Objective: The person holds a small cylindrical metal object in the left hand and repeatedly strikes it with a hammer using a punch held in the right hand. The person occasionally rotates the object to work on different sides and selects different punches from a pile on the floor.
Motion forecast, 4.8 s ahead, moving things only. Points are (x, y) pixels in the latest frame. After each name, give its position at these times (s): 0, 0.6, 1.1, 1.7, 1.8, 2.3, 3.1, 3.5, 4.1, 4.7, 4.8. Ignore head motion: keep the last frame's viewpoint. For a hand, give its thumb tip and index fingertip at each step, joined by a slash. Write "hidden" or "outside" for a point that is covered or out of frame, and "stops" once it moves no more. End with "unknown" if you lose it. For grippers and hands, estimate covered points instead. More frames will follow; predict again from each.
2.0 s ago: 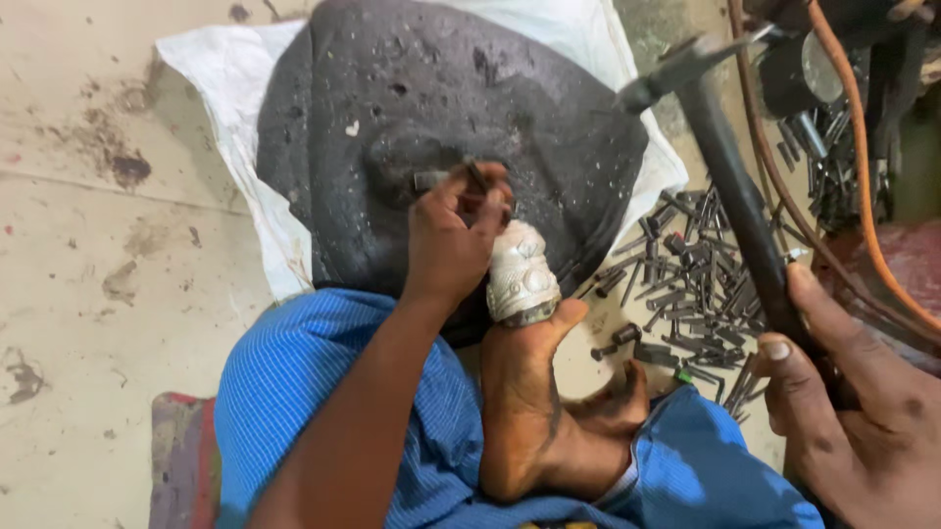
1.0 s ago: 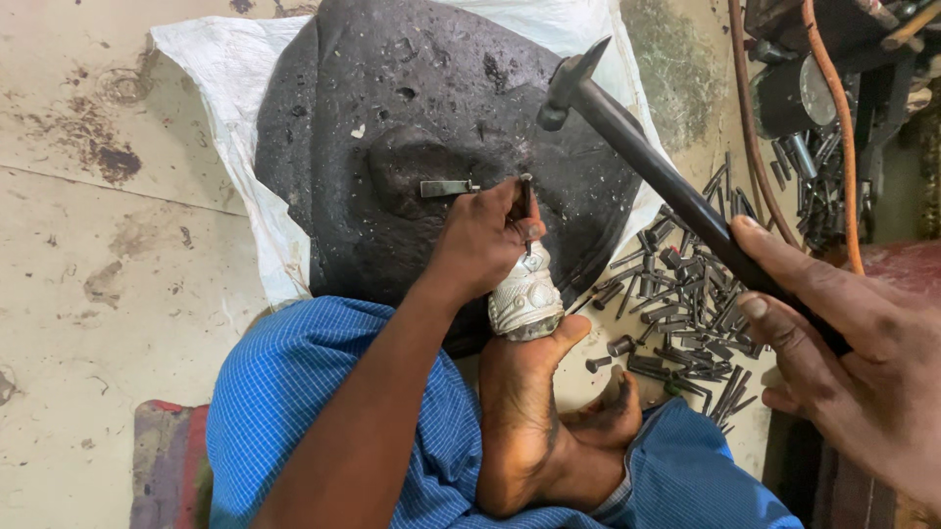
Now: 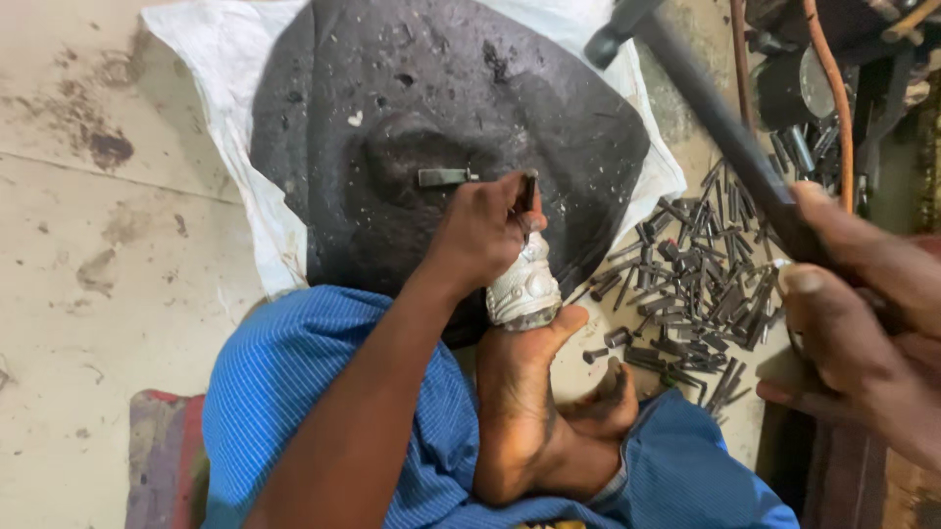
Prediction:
hammer with black handle: (725, 132) (638, 210) (662, 173) (617, 215) (650, 189) (632, 209) (594, 200) (574, 196) (715, 98) (556, 164) (513, 189)
small steel punch: (528, 197) (532, 202) (522, 204) (502, 202) (498, 197) (457, 179) (465, 184) (459, 186) (453, 178) (424, 160) (410, 149)
left hand: (537, 213)/(533, 205) (536, 217)/(533, 205) (519, 218)/(521, 203) (512, 219)/(509, 193) (500, 216)/(499, 196) (473, 194)/(471, 186) (472, 197)/(469, 189) (459, 200)/(460, 188) (451, 194)/(449, 186) (415, 183)/(418, 172) (409, 168)/(416, 155)
right hand: (791, 284)/(791, 212) (740, 317)/(730, 247) (747, 304)/(750, 232) (706, 344)/(713, 277) (712, 337)/(719, 268) (682, 348)/(705, 267) (735, 317)/(772, 238) (660, 337)/(661, 256) (735, 299)/(767, 201) (617, 320)/(635, 230) (592, 346)/(598, 267)

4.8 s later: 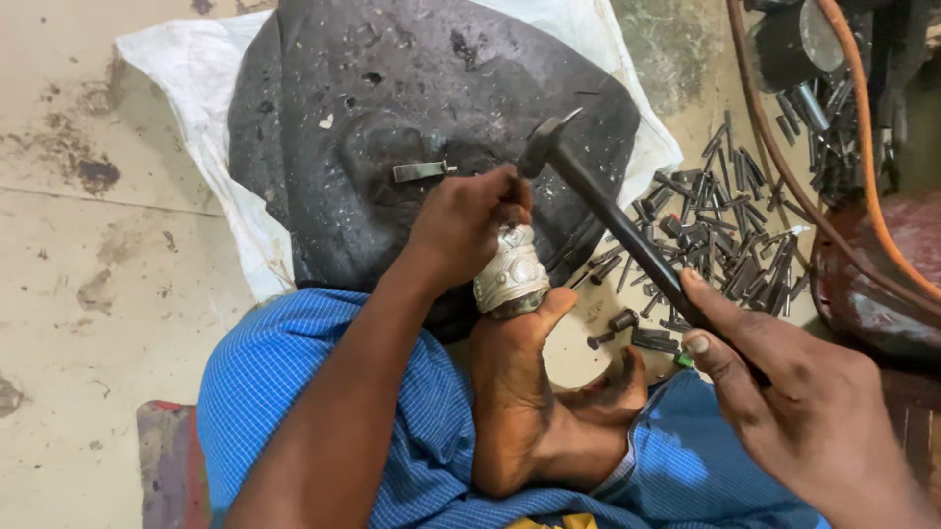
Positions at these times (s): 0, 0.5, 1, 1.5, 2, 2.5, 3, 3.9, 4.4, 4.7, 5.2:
hammer with black handle: (617, 223) (695, 298) (681, 316) (669, 278) (675, 254) (626, 210) (644, 199) (627, 182) (601, 190) (587, 204) (717, 253)
small steel punch: (516, 191) (495, 163) (493, 190) (523, 176) (545, 155) (554, 143) (554, 132) (551, 124) (529, 102) (514, 87) (488, 61)
left hand: (515, 206)/(523, 196) (510, 182)/(502, 173) (515, 202)/(513, 199) (535, 186)/(529, 178) (556, 171)/(548, 163) (549, 157)/(559, 136) (557, 140)/(557, 127) (555, 132)/(555, 113) (548, 139)/(555, 121) (540, 142)/(556, 125) (507, 77)/(518, 55)
right hand: (699, 351)/(699, 286) (694, 407)/(693, 352) (671, 417)/(683, 366) (669, 377)/(699, 331) (680, 353)/(710, 305) (638, 321)/(661, 260) (645, 301)/(670, 249) (651, 291)/(671, 243) (621, 309)/(636, 263) (612, 310)/(621, 264) (660, 322)/(709, 280)

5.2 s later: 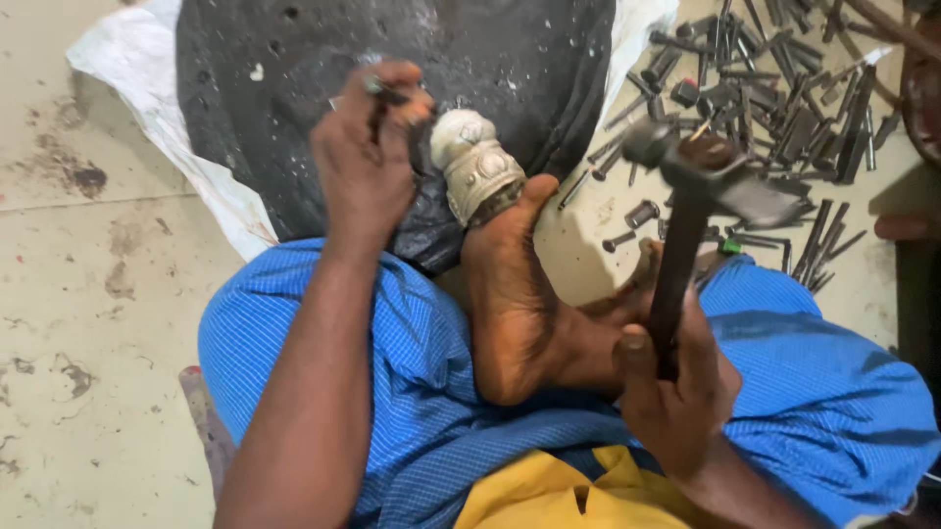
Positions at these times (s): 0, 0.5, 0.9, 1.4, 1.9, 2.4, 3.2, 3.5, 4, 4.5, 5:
hammer with black handle: (684, 235) (640, 229) (666, 221) (642, 187) (692, 177) (671, 171) (540, 202) (526, 203) (527, 215) (543, 224) (559, 242)
small steel punch: (382, 91) (439, 115) (447, 116) (477, 124) (434, 99) (458, 109) hidden hidden hidden hidden hidden
left hand: (409, 99)/(411, 74) (456, 119)/(457, 118) (468, 120)/(465, 119) (473, 136)/(481, 119) (440, 113)/(454, 110) (463, 133)/(465, 116) (452, 150)/(468, 122) (448, 153)/(465, 125) (442, 165)/(462, 141) (439, 171)/(457, 152) (426, 158)/(439, 144)
right hand: (633, 323)/(677, 270) (626, 323)/(663, 272) (656, 311)/(693, 263) (655, 295)/(689, 246) (671, 285)/(708, 231) (667, 285)/(700, 228) (589, 309)/(578, 269) (579, 297)/(575, 245) (560, 312)/(573, 261) (569, 309)/(576, 262) (588, 306)/(597, 283)

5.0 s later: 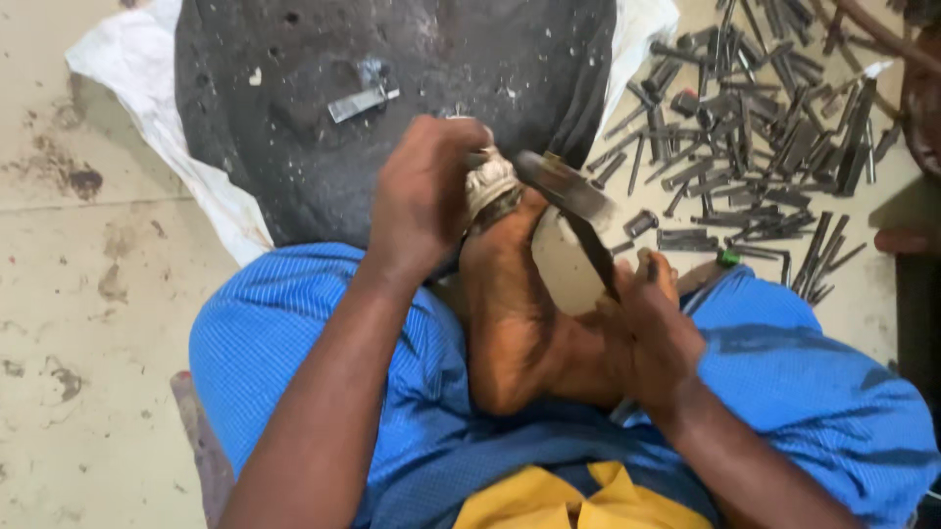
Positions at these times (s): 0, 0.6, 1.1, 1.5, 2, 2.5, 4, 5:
hammer with black handle: (585, 235) (631, 252) (642, 264) (608, 281) (589, 305) (612, 251) (651, 324) (631, 376)
small steel punch: hidden (441, 150) (464, 174) (484, 198) (443, 172) (402, 147) (449, 281) (493, 289)
embossed silver cylindrical ornament: (488, 176) (488, 176) (488, 176) (488, 176) (488, 176) (488, 176) (497, 310) (504, 305)
left hand: (458, 150)/(473, 136) (440, 164)/(455, 151) (454, 190)/(468, 177) (466, 218)/(480, 192) (472, 236)/(492, 213) (421, 157)/(424, 154) (462, 301)/(465, 297) (488, 319)/(491, 301)
right hand: (612, 299)/(624, 276) (630, 331)/(656, 291) (641, 349)/(670, 310) (623, 336)/(646, 303) (618, 359)/(622, 340) (603, 316)/(592, 307) (643, 400)/(641, 366) (656, 456)/(668, 421)

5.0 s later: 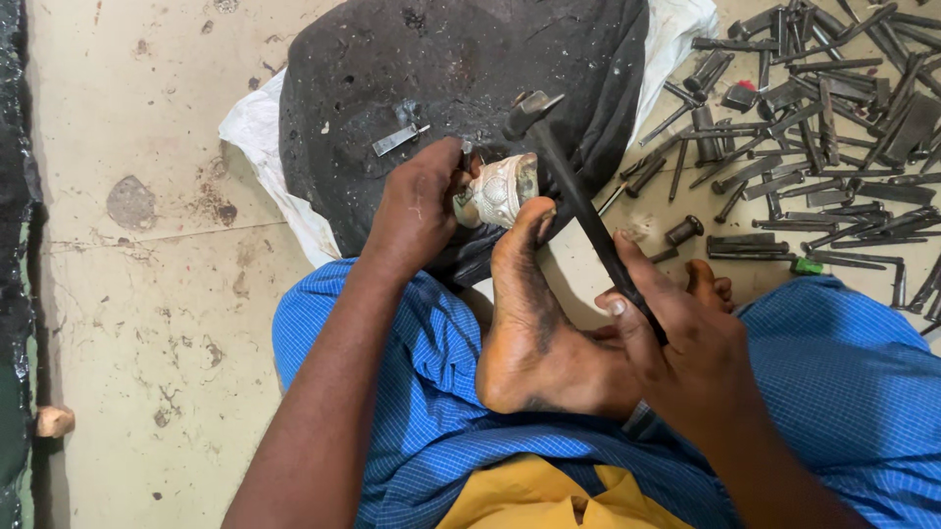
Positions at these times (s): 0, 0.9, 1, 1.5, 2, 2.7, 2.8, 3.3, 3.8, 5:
hammer with black handle: (584, 213) (589, 180) (551, 190) (583, 175) (600, 183) (574, 188) (629, 162) (599, 192) (636, 191) (552, 194)
small steel punch: (465, 156) (466, 154) (464, 155) (472, 152) (469, 147) (478, 148) (482, 149) (492, 161) (442, 147) (472, 152)
left hand: (464, 190)/(462, 168) (465, 187)/(455, 168) (455, 183)/(457, 166) (458, 186)/(464, 166) (449, 186)/(462, 162) (457, 187)/(468, 165) (458, 184)/(465, 163) (470, 186)/(480, 165) (461, 164)/(446, 158) (459, 178)/(470, 163)
right hand: (620, 308)/(628, 262) (616, 305)/(619, 267) (620, 297)/(621, 250) (619, 291)/(624, 300) (632, 290)/(636, 244) (624, 284)/(618, 248) (643, 281)/(646, 247) (634, 299)/(637, 257) (648, 291)/(655, 240) (598, 287)/(596, 235)

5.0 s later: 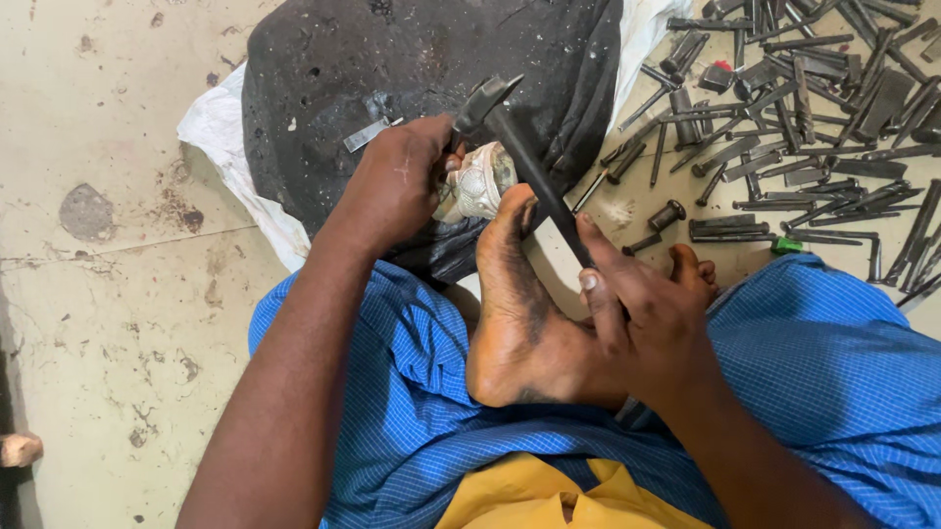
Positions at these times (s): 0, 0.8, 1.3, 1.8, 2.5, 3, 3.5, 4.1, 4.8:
hammer with black handle: (540, 184) (600, 154) (661, 151) (543, 175) (576, 166) (550, 184) (587, 164) (571, 166) (652, 127)
small steel punch: (451, 143) (444, 125) (455, 130) (458, 136) (461, 139) (462, 142) (387, 92) (444, 123) (279, 134)
left hand: (438, 171)/(450, 154) (430, 157)/(438, 148) (437, 163)/(449, 144) (441, 166)/(454, 148) (440, 169)/(454, 152) (439, 173)/(455, 157) (416, 114)/(412, 109) (436, 147)/(440, 140) (310, 129)/(300, 111)
right hand: (592, 280)/(587, 226) (630, 264)/(638, 206) (656, 259)/(685, 190) (625, 268)/(623, 222) (613, 277)/(615, 226) (604, 298)/(592, 242) (615, 266)/(620, 216) (601, 268)/(605, 217) (656, 247)/(674, 183)

